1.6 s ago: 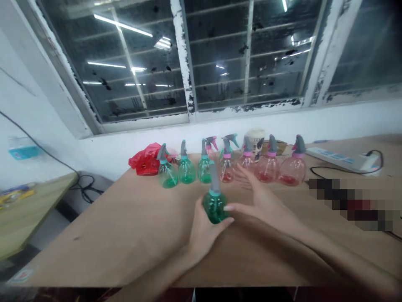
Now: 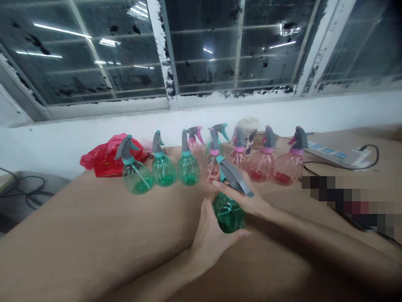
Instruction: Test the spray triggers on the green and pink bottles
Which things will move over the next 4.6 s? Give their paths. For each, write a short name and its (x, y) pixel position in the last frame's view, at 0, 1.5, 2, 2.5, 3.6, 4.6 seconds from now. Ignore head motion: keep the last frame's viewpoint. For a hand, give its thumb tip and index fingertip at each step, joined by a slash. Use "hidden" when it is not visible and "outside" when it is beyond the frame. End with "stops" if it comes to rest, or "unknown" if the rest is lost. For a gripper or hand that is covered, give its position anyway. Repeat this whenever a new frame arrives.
green spray bottle: (229, 207) (229, 209) (232, 209) (233, 211) (234, 210) (235, 213)
left hand: (247, 232)/(217, 194) (247, 229)/(221, 189) (249, 234)/(224, 188) (249, 236)/(228, 194) (249, 235)/(228, 195) (252, 240)/(229, 191)
right hand: (215, 183)/(217, 181) (213, 194)/(207, 177) (212, 190)/(212, 183) (215, 189)/(212, 179) (217, 191)/(213, 180) (217, 192)/(213, 180)

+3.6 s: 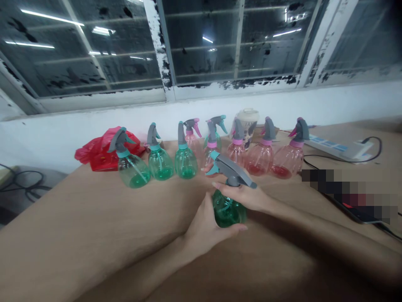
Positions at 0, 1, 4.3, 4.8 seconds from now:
green spray bottle: (229, 204) (231, 206) (213, 207) (71, 203)
left hand: (244, 228)/(224, 188) (247, 232)/(225, 185) (224, 230)/(208, 198) (90, 209)/(76, 202)
right hand: (212, 185)/(208, 174) (213, 185)/(208, 173) (206, 216)/(203, 170) (200, 247)/(195, 214)

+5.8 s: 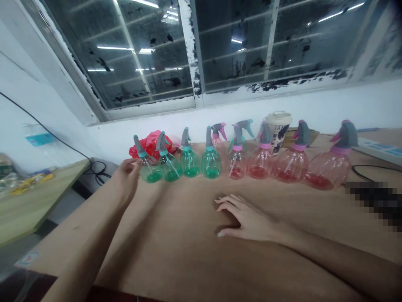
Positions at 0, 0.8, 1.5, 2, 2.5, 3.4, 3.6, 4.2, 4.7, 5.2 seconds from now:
green spray bottle: (169, 164) (170, 197) (255, 202) (254, 200) (257, 201) (258, 201) stops
left hand: (141, 161)/(139, 161) (177, 198)/(158, 193) (271, 224)/(243, 186) (271, 226)/(247, 188) (272, 226)/(250, 187) (273, 228)/(251, 186) (272, 227)/(251, 186) (273, 226)/(250, 183) (275, 232)/(251, 185) (273, 229)/(253, 188)
right hand: (222, 239)/(219, 215) (221, 236)/(218, 208) (244, 178)/(242, 164) (245, 183)/(239, 170) (244, 182)/(240, 174) (244, 179)/(241, 167) (243, 180)/(242, 167) (242, 182)/(241, 166) (244, 178)/(250, 178) (245, 179)/(242, 168)

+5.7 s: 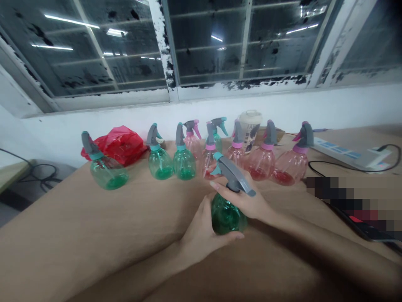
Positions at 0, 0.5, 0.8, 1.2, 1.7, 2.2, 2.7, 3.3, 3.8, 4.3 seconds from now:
right hand: (213, 184)/(210, 172) (213, 185)/(219, 184) (215, 184)/(222, 186) (214, 185)/(214, 174) (214, 185)/(211, 171) (213, 186)/(215, 178) (214, 185)/(218, 183) (215, 185)/(214, 175) (214, 185)/(212, 174) (214, 185)/(219, 184)

